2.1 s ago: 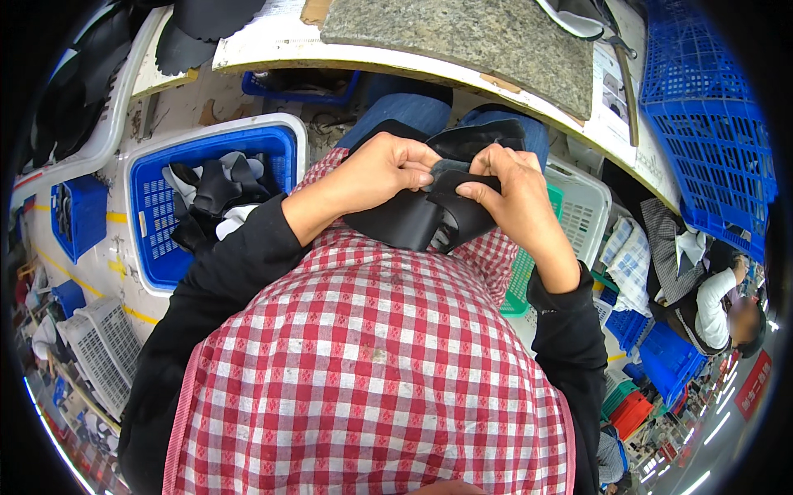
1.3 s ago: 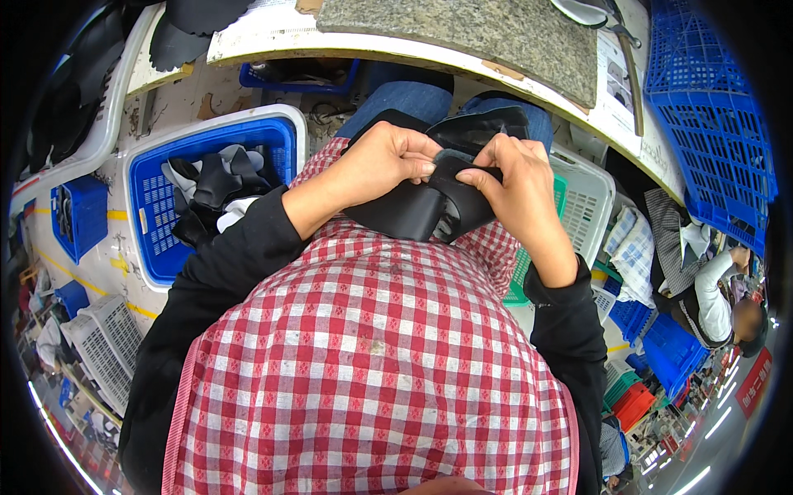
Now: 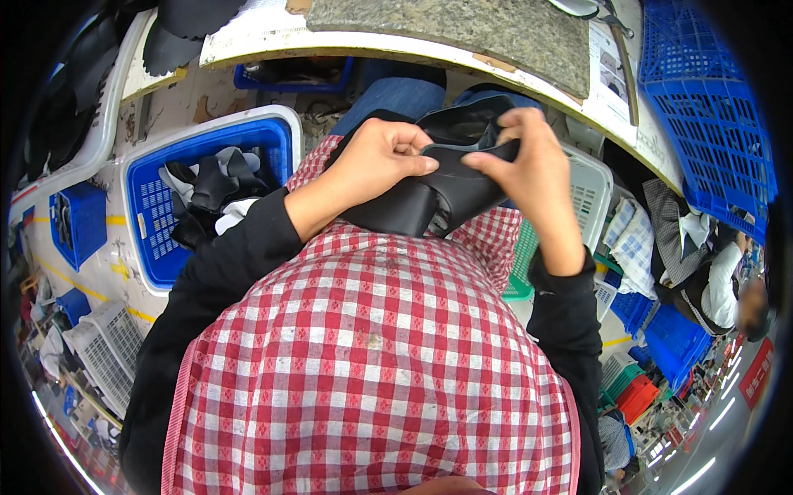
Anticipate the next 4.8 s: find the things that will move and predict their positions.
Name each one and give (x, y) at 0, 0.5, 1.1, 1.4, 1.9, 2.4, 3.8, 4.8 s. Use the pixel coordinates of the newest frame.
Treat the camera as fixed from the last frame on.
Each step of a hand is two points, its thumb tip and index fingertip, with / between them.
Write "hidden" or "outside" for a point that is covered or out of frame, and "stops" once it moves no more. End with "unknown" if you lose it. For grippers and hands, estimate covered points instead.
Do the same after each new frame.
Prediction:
black leather boot upper: (436, 183) (428, 187) (433, 186) (435, 186) (438, 189) (455, 183) (408, 167) (410, 166)
left hand: (434, 166)/(435, 160) (446, 180)/(450, 167) (449, 176)/(463, 159) (449, 177)/(469, 157) (470, 171)/(478, 159) (443, 190)/(443, 173) (440, 119)/(436, 121) (459, 130)/(457, 128)
right hand: (478, 157)/(508, 130) (472, 173)/(490, 162) (475, 174)/(505, 158) (482, 174)/(506, 154) (471, 168)/(488, 168) (482, 190)/(499, 175) (447, 165)/(468, 158) (441, 159)/(468, 149)

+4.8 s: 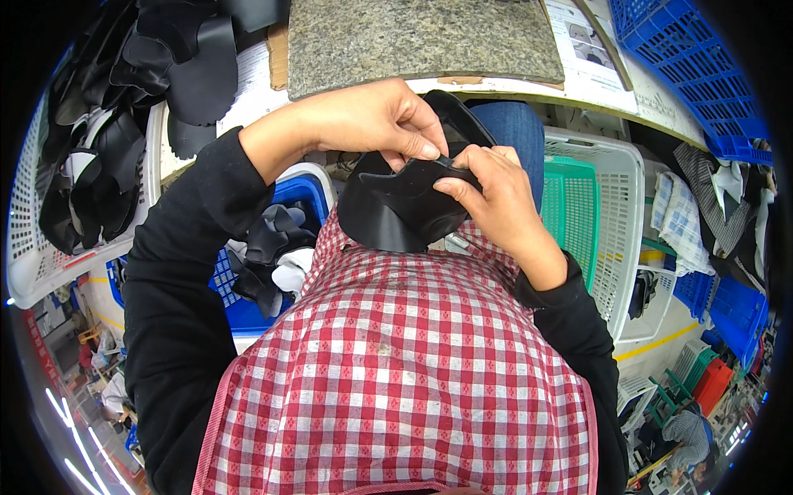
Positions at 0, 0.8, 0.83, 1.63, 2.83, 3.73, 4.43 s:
black leather boot upper: (409, 198) (412, 195) (412, 193) (431, 194) (437, 197) (419, 220) (394, 12)
left hand: (438, 157)/(443, 154) (438, 154)/(443, 155) (439, 153)/(443, 154) (458, 159)/(468, 147) (431, 188)/(432, 169) (425, 216)/(424, 196) (377, 10)/(375, 10)
right hand: (436, 186)/(459, 170) (443, 178)/(463, 171) (445, 176)/(464, 170) (468, 166)/(479, 154) (466, 199)/(477, 179) (479, 214)/(499, 203) (474, 41)/(480, 28)

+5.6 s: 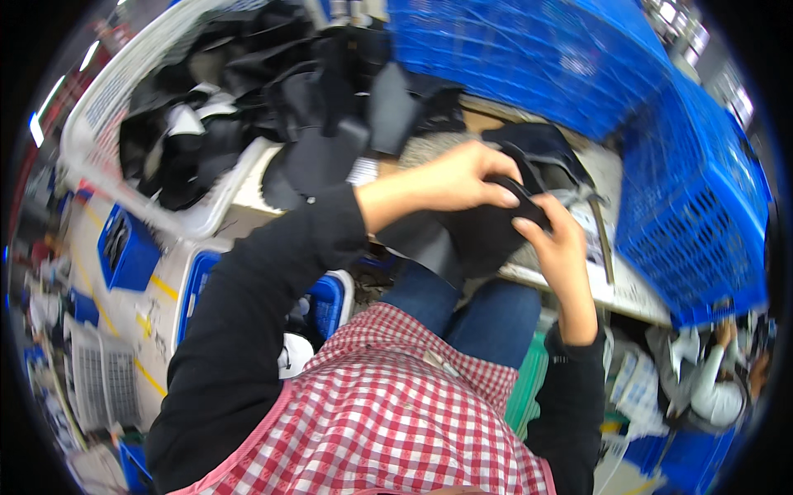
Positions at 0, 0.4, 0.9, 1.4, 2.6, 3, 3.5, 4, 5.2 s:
black leather boot upper: (477, 225) (454, 142) (309, 68) (320, 69) (323, 80) stops
black leather boot upper with white lining: (548, 155) (548, 155) (548, 155) (537, 146) (476, 197) (501, 198) (505, 193) (497, 228) (500, 185)
left hand: (508, 204)/(512, 190) (461, 212)/(438, 159) (244, 109)/(242, 87) (296, 68)/(329, 59) (432, 231)/(447, 219) (439, 234)/(453, 231) (421, 221)/(446, 218) (433, 267)/(443, 253) (474, 355)/(493, 347)
right hand: (522, 221)/(533, 205) (491, 214)/(489, 195) (517, 232)/(514, 217) (555, 140)/(555, 142) (505, 271)/(524, 259) (562, 196)/(566, 202) (498, 233)/(493, 207) (494, 278)/(488, 261) (540, 189)/(537, 189)

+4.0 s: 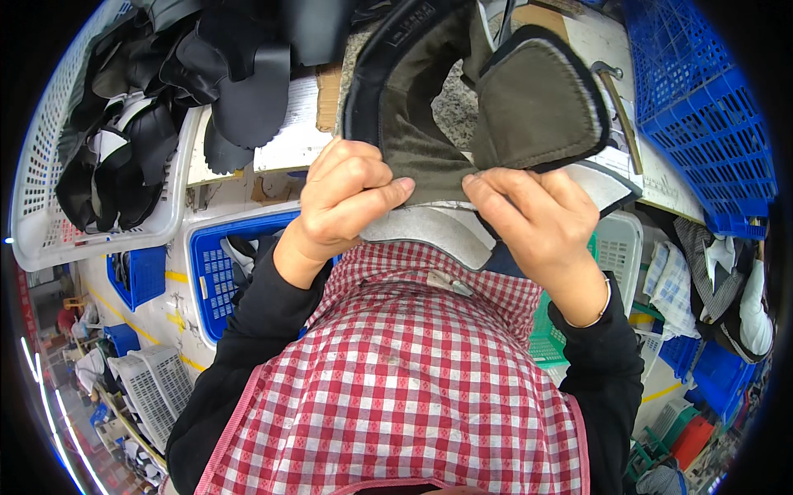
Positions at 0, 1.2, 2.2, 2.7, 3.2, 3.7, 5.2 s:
black leather boot upper with white lining: (477, 130) (470, 65) (503, 86) (511, 113) (500, 109) (478, 202) (464, 239)
left hand: (399, 201)/(406, 182) (478, 308)/(501, 295) (455, 170)/(476, 156) (464, 168)/(489, 147) (454, 147)/(486, 147) (340, 159)/(349, 143) (452, 259)/(455, 252)
right hand: (490, 199)/(474, 179) (535, 63)/(530, 63) (568, 104)/(555, 93) (532, 138)/(523, 130) (526, 142)/(523, 131) (529, 229)/(530, 211) (474, 280)/(470, 272)

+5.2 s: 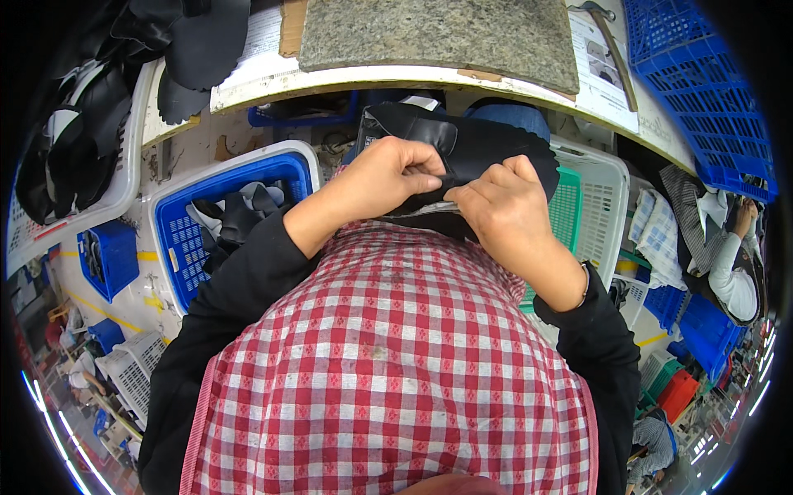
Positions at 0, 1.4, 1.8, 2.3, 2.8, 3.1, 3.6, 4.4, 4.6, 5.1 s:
black leather boot upper with white lining: (456, 155) (446, 171) (445, 173) (374, 192) (404, 192) (402, 193) (401, 194) (391, 192) (392, 193) (398, 200)
left hand: (439, 185)/(442, 177) (431, 201)/(445, 191) (443, 200)/(445, 197) (407, 148)/(386, 146) (401, 152)/(421, 143) (398, 158)/(420, 153) (401, 156)/(409, 150) (387, 163)/(374, 139) (385, 162)/(373, 141) (383, 146)/(372, 138)
right hand: (466, 206)/(461, 197) (453, 206)/(469, 211) (453, 205)/(465, 202) (412, 169)/(439, 167) (441, 194)/(441, 182) (436, 195)/(433, 185) (415, 189)/(416, 183) (392, 174)/(418, 156) (396, 173)/(421, 156) (387, 176)/(412, 157)

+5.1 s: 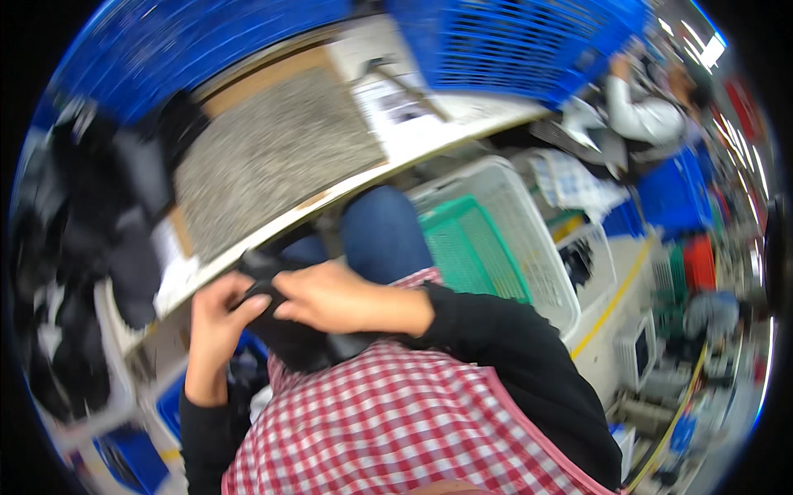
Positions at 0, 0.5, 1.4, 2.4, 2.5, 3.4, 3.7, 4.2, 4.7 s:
black leather boot upper with white lining: (297, 328) (364, 267) (372, 254) (249, 334) (260, 321) (296, 274) (310, 273) (302, 267) (279, 301)
left hand: (265, 299)/(257, 298) (330, 279)/(323, 257) (364, 238)/(354, 232) (211, 211)/(226, 231) (216, 244)/(236, 236) (248, 260)/(255, 263) (242, 370)/(265, 363) (322, 274)/(311, 238) (284, 345)/(280, 333)
right hand: (281, 317)/(291, 293) (354, 284)/(364, 265) (376, 246)/(386, 228) (313, 269)/(286, 240) (337, 265)/(329, 261) (368, 286)/(364, 265) (356, 262)/(354, 243) (368, 277)/(359, 241) (362, 323)/(335, 309)

